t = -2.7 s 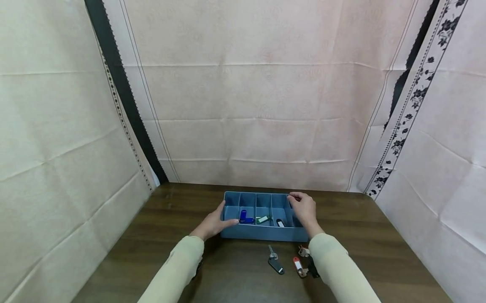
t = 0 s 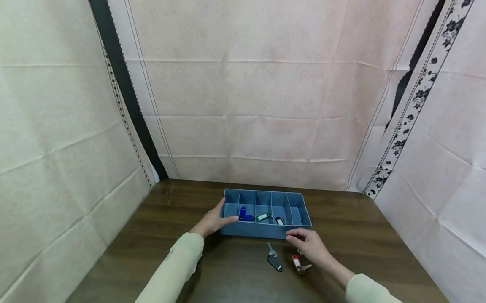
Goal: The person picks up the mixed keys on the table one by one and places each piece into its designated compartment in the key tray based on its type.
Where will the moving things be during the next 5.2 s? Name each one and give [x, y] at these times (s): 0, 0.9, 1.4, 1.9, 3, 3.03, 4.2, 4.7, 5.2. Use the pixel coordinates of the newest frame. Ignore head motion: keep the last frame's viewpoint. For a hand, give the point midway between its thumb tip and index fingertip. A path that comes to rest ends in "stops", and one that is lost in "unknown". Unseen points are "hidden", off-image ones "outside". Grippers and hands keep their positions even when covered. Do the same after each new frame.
key with black tag: [273, 260] [273, 260] [273, 260] [273, 260] [271, 260] [271, 260] [270, 236] [275, 225] [279, 212]
right hand: [284, 236] [273, 251] [271, 252] [269, 254] [268, 252] [268, 252] [270, 230] [276, 218] [279, 204]

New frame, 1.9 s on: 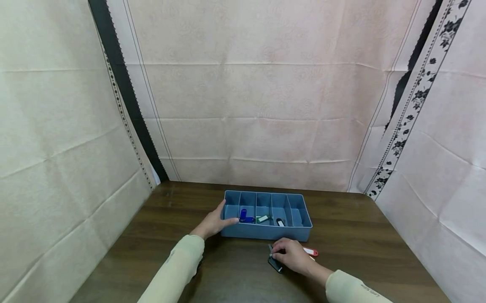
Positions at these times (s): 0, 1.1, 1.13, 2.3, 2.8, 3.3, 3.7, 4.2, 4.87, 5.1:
key with black tag: [274, 262] [271, 261] [271, 261] [270, 237] [275, 226] [280, 213] [281, 207] [282, 204] [277, 217] [277, 217]
right hand: [270, 255] [269, 254] [269, 253] [270, 231] [276, 219] [280, 206] [282, 199] [283, 197] stops

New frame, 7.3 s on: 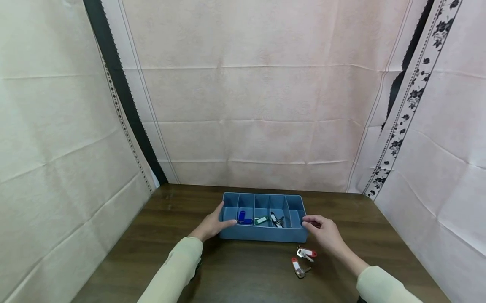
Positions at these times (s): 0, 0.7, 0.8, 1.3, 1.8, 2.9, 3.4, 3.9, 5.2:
key with red tag: [297, 267] [297, 267] [297, 267] [297, 267] [297, 267] [296, 266] [295, 269] [299, 248] [299, 214]
right hand: [301, 221] [305, 247] [304, 250] [302, 264] [301, 271] [299, 271] [299, 261] [298, 244] [301, 204]

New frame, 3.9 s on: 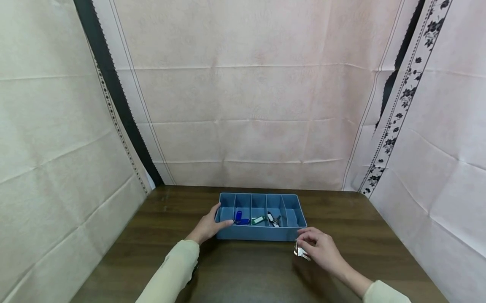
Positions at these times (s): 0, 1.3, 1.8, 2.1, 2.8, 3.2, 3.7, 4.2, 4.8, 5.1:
key with red tag: [296, 247] [296, 213] [299, 203] [297, 202] [295, 203] [289, 219] stops
right hand: [295, 243] [297, 203] [300, 193] [297, 193] [295, 192] [298, 192] [301, 196] [308, 198] [310, 205] [314, 212]

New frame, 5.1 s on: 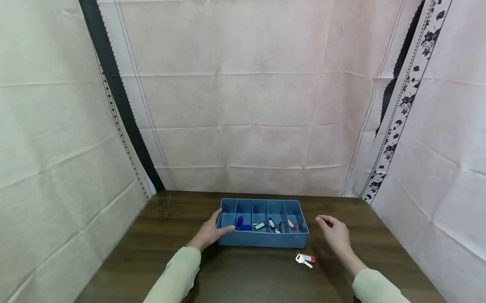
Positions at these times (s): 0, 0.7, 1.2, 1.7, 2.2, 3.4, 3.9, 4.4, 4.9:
key with red tag: [305, 259] [305, 259] [305, 259] [300, 259] [298, 261] [298, 261] [294, 257] [290, 256] [291, 238]
right hand: [316, 217] [311, 241] [301, 253] [298, 253] [295, 256] [296, 257] [293, 253] [291, 246] [293, 231]

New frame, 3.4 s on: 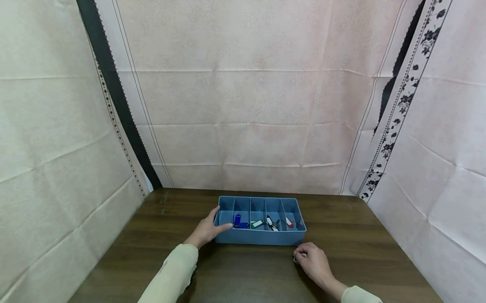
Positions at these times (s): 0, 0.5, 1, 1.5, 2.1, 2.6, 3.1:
key with red tag: [295, 259] [291, 256] [288, 254] [289, 236] [296, 216] [295, 207] [292, 206]
right hand: [293, 255] [291, 251] [288, 245] [291, 230] [298, 206] [297, 199] [294, 198]

